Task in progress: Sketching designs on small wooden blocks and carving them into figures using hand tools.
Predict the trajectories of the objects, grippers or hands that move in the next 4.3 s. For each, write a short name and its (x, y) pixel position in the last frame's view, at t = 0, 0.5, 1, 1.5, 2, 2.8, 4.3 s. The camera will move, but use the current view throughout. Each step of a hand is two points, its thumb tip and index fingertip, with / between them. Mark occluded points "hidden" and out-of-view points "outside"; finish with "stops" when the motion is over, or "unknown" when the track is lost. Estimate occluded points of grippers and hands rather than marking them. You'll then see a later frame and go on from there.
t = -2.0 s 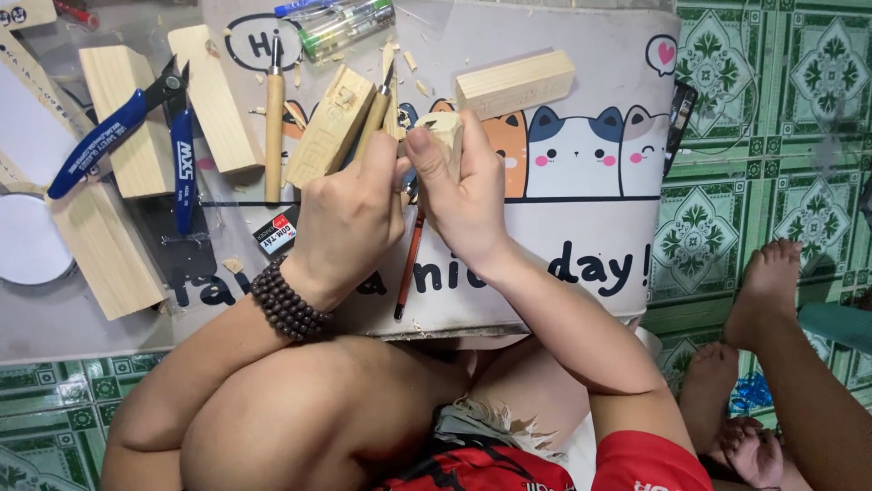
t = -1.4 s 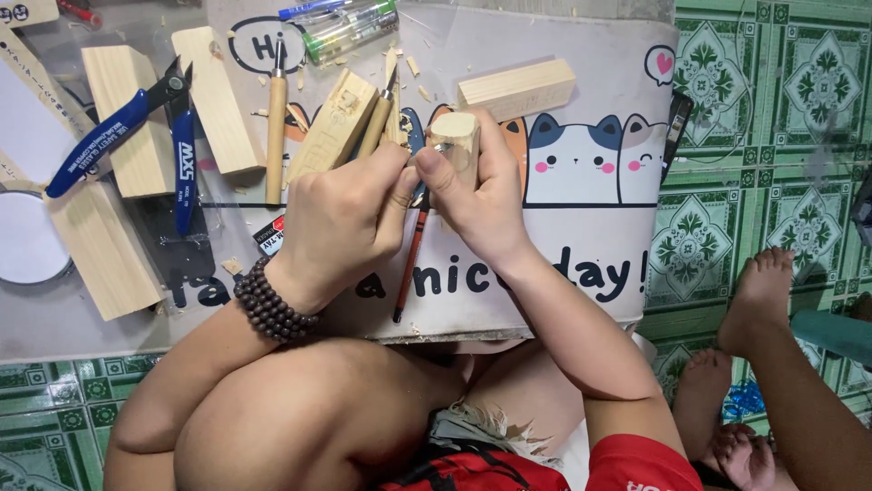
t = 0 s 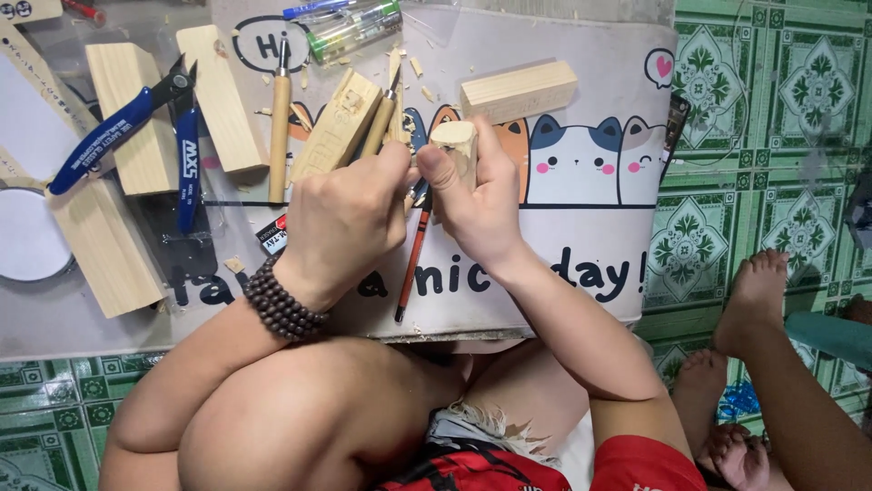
partly carved wooden block: (454, 150) (450, 148) (446, 154) (457, 168) (458, 153) (442, 143) (586, 276)
black-handled carving knife: (414, 166) (413, 175) (413, 162) (421, 151) (421, 156) (407, 164) outside
low table with cat-print mat: (341, 166) (341, 166) (341, 166) (341, 166) (341, 166) (341, 166) (318, 177)
left hand: (411, 170)/(392, 186) (411, 162)/(396, 173) (417, 160)/(403, 169) (420, 165)/(392, 182) (420, 171)/(393, 192) (412, 166)/(398, 174) outside
right hand: (422, 149)/(434, 156) (422, 136)/(432, 157) (429, 125)/(427, 144) (431, 153)/(417, 122) (426, 159)/(424, 123) (422, 139)/(426, 140) (601, 280)/(636, 240)

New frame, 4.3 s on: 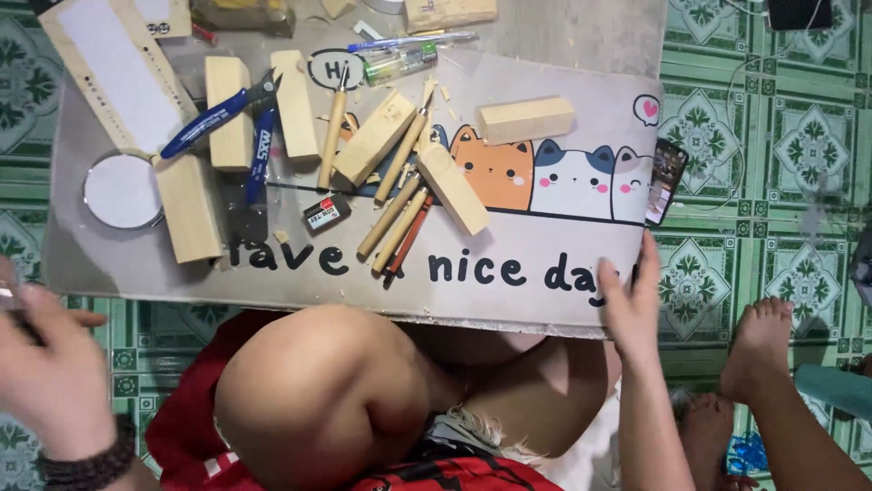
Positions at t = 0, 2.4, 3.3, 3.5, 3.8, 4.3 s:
black-handled carving knife: (16, 311) (59, 256) (19, 149) (27, 109) (40, 36) (112, 75)
low table with cat-print mat: (357, 157) (376, 237) (406, 139) (386, 152) (412, 118) (398, 130)
left hand: (37, 294)/(10, 260) (87, 216)/(95, 240) (42, 82)/(54, 63) (71, 100)/(77, 136) (96, 62)/outside (145, 89)/(165, 75)

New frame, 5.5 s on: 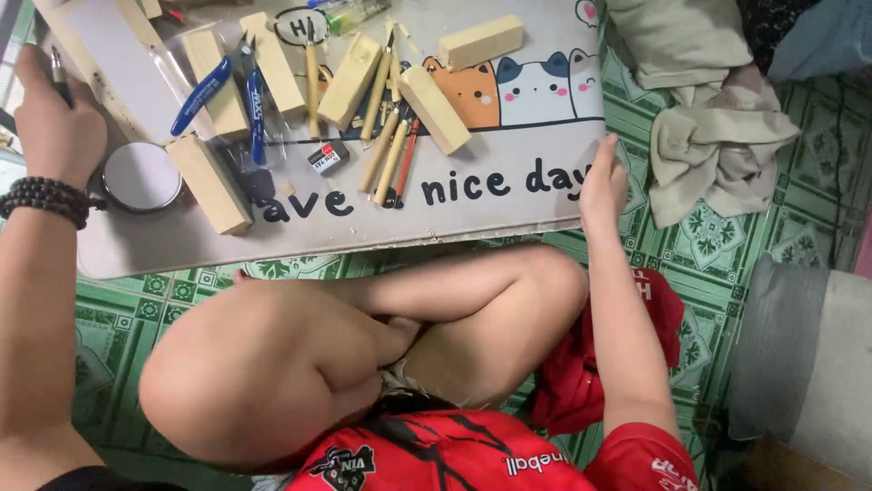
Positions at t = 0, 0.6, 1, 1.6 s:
black-handled carving knife: (61, 82) (67, 137) (51, 61) (129, 127)
low table with cat-print mat: (334, 89) (344, 106) (337, 76) (371, 98)
left hand: (70, 90)/(29, 48) (73, 138)/(28, 117) (59, 56)/(32, 23) (138, 126)/(100, 62)
right hand: (612, 142)/(592, 154) (618, 164)/(599, 177) (608, 161)/(597, 173) (638, 121)/(626, 139)

